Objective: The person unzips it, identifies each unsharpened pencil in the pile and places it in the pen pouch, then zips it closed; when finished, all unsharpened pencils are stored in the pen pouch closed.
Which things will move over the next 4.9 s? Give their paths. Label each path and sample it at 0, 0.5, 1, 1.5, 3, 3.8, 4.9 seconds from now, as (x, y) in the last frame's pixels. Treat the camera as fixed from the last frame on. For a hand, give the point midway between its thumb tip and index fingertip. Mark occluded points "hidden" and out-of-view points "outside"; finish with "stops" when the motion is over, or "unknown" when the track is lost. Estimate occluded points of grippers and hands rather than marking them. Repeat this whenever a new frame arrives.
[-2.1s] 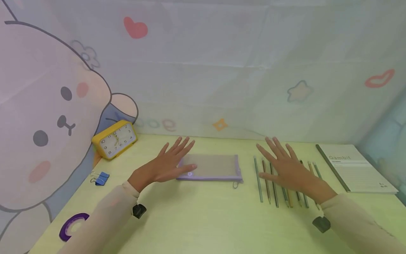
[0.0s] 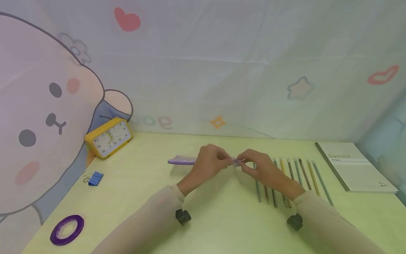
purple mesh zipper pen pouch: (202, 161) (202, 161) (203, 162) (209, 162) stops
left hand: (230, 160) (226, 156) (220, 157) (204, 157) (179, 161) (199, 159) (198, 156)
right hand: (235, 162) (234, 160) (233, 161) (239, 161) (242, 157) (240, 159) (305, 168)

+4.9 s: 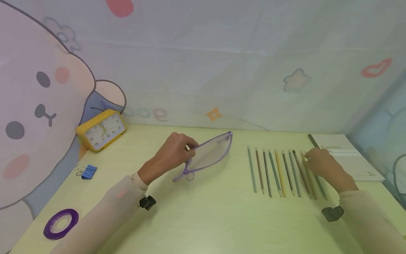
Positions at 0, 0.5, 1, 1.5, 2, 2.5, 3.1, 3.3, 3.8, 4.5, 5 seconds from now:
yellow unsharpened pencil: (310, 178) (309, 173) (280, 170) (241, 166) (216, 162) hidden hidden hidden hidden hidden hidden
light blue unsharpened pencil: (295, 174) (295, 174) (295, 174) (295, 174) (295, 174) (295, 174) (295, 174) (295, 174) (289, 166) (280, 138) (217, 163)
left hand: (195, 148) (193, 147) (193, 147) (201, 150) (206, 152) (205, 151) (200, 148) (199, 148) (198, 148) (200, 149) (202, 152)
right hand: (298, 157) (298, 167) unknown

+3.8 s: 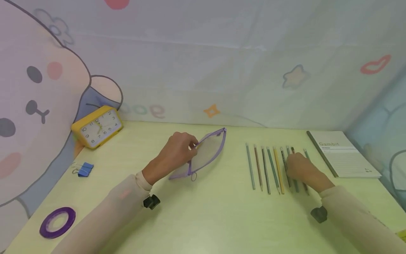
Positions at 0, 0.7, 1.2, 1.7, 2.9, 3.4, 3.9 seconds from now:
light blue unsharpened pencil: (292, 169) (283, 139) (215, 164) (204, 157) hidden hidden hidden
yellow unsharpened pencil: (279, 171) (279, 171) (279, 171) (279, 171) (279, 171) (282, 172) (281, 159)
right hand: (285, 166) (273, 133) (214, 152) (204, 153) (268, 157) (271, 167) (268, 153)

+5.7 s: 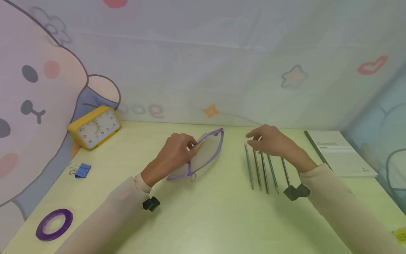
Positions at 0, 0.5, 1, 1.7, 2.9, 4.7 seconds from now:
dark gray unsharpened pencil: (265, 171) (265, 171) (265, 169) (250, 152) (197, 151) hidden
right hand: (242, 140) (260, 165) (258, 171) (244, 146) (196, 155) unknown

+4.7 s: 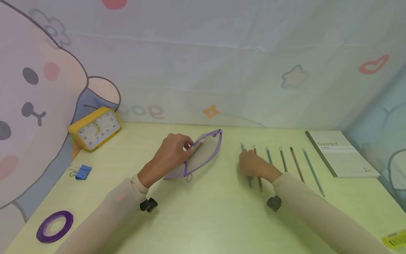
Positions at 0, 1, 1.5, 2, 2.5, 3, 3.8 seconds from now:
purple mesh zipper pen pouch: (199, 154) (197, 154) (195, 154) (195, 153) (194, 148) (201, 142) (215, 153)
light blue unsharpened pencil: hidden (202, 150) (192, 150) hidden hidden hidden hidden
left hand: (193, 147) (193, 147) (190, 146) (189, 145) (181, 168) (180, 163) (180, 158)

